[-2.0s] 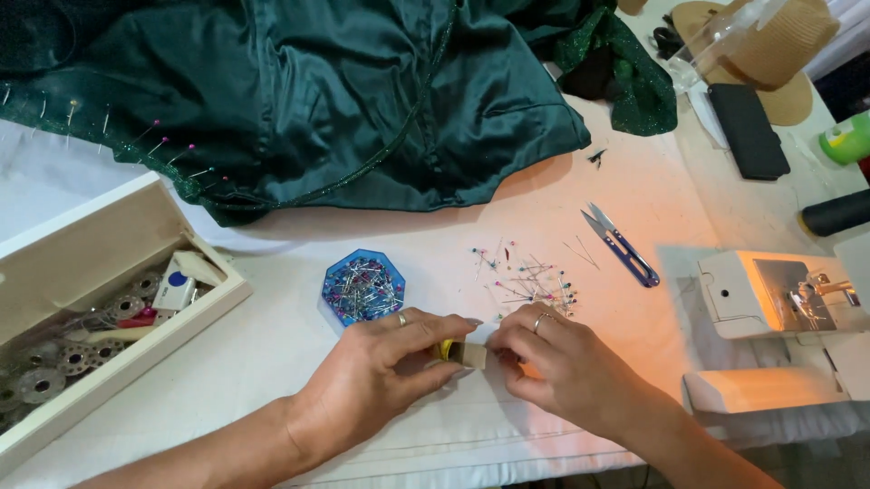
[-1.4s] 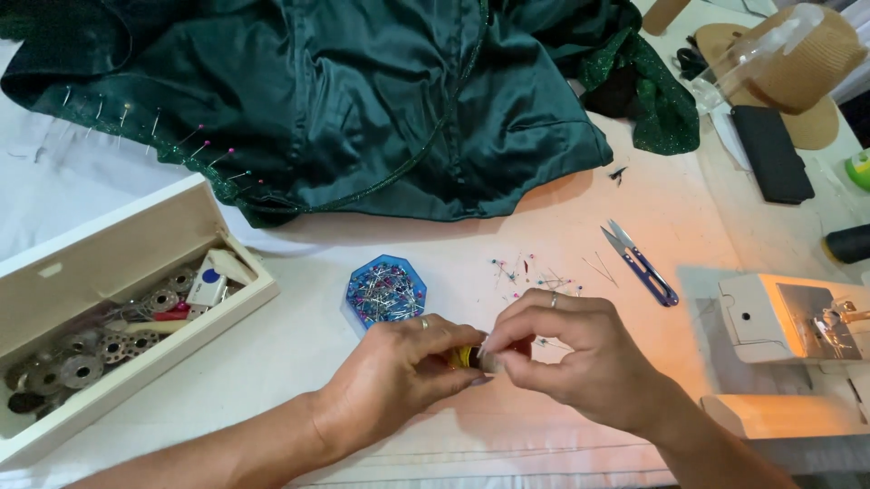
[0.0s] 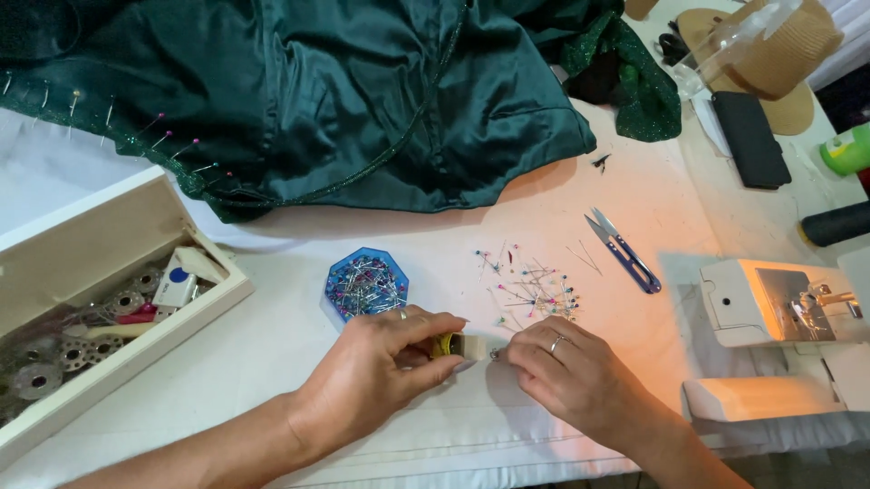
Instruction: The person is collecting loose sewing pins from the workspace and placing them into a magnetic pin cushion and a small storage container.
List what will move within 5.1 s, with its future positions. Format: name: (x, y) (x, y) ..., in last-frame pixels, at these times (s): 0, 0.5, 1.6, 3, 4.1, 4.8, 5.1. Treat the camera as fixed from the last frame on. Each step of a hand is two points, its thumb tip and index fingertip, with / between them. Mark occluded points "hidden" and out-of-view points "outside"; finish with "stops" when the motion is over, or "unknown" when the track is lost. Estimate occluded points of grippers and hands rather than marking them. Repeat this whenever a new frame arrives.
small yellow cardboard box: (459, 346) (448, 347) (448, 344) (440, 310) (436, 308) (432, 296) (413, 268)
left hand: (458, 366)/(466, 326) (463, 365)/(462, 338) (459, 364)/(462, 327) (444, 331)/(445, 291) (439, 328)/(439, 292) (433, 314)/(434, 283) (413, 287)/(417, 259)
right hand: (515, 360)/(514, 360) (470, 347)/(471, 343) (507, 370)/(507, 360) (512, 369)/(505, 344) (475, 380)/(510, 335) (438, 376)/(469, 325) (413, 373)/(426, 329)

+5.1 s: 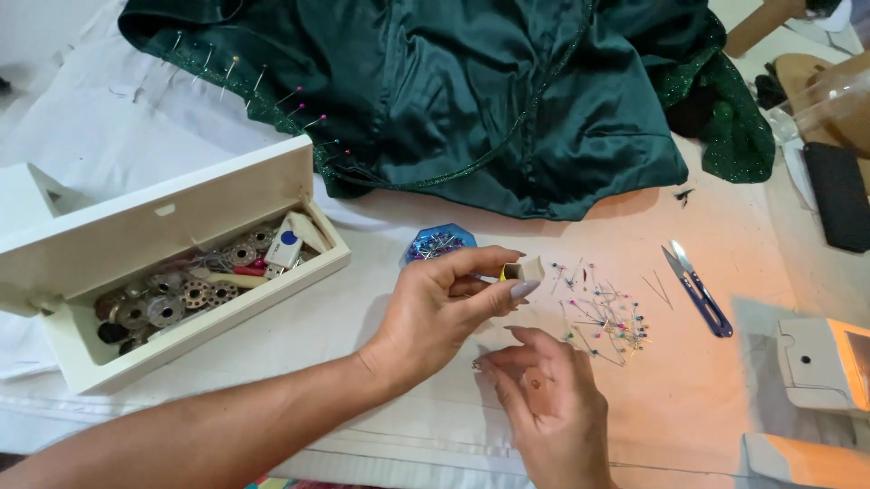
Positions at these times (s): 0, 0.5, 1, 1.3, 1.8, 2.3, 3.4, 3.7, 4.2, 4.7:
small yellow cardboard box: (519, 272) (520, 275) (533, 311) (534, 311) (537, 329) stops
left hand: (522, 290)/(521, 263) (526, 295)/(523, 268) (538, 331)/(537, 302) (536, 329)/(535, 300) (541, 348)/(540, 315) stops
right hand: (493, 373)/(513, 332) (536, 367)/(566, 332) (562, 382)/(583, 341) (562, 378)/(563, 342) (586, 355)/(620, 330) (612, 361)/(623, 328) (557, 383)/(560, 333) (569, 377)/(572, 338) (569, 340)/(576, 299) (547, 392)/(555, 356)

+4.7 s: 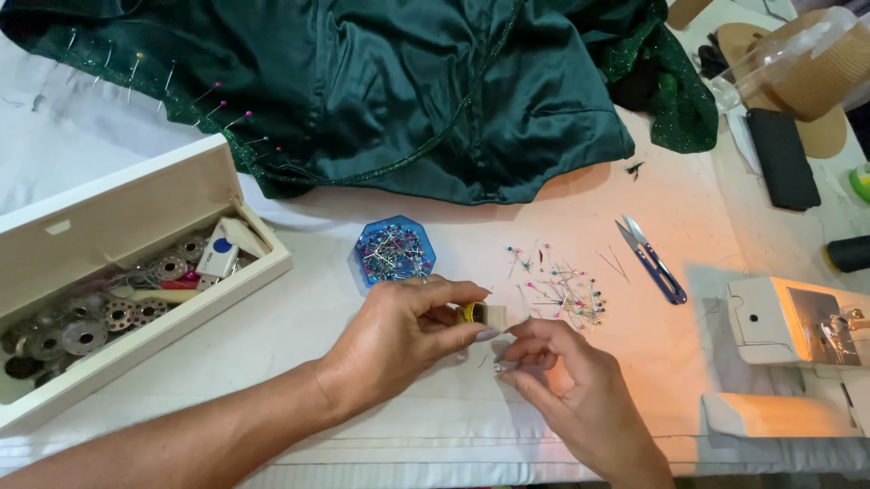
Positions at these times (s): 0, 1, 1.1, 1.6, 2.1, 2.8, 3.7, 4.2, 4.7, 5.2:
small yellow cardboard box: (481, 315) (480, 323) (491, 336) (495, 363) (493, 357) (494, 355) (504, 396) (503, 391) (502, 374) (501, 368)
bunch of ball-head sewing pins: hidden hidden hidden hidden (599, 309) (607, 309) (451, 268) (394, 243) hidden hidden
left hand: (485, 334)/(487, 296) (492, 347)/(492, 301) (494, 355)/(497, 328) (484, 395)/(501, 351) (487, 377)/(501, 356) (490, 375)/(500, 353) (493, 416)/(510, 380) (492, 408)/(508, 379) (495, 392)/(511, 366) (493, 387)/(509, 361)
right hand: (504, 376)/(510, 339) (514, 354)/(540, 298) (488, 367)/(519, 311) (506, 374)/(522, 356) (633, 324)/(615, 299) (632, 314)/(628, 315) (483, 271)/(474, 272) (409, 242)/(399, 240) (610, 270)/(594, 259) (599, 279)/(578, 262)

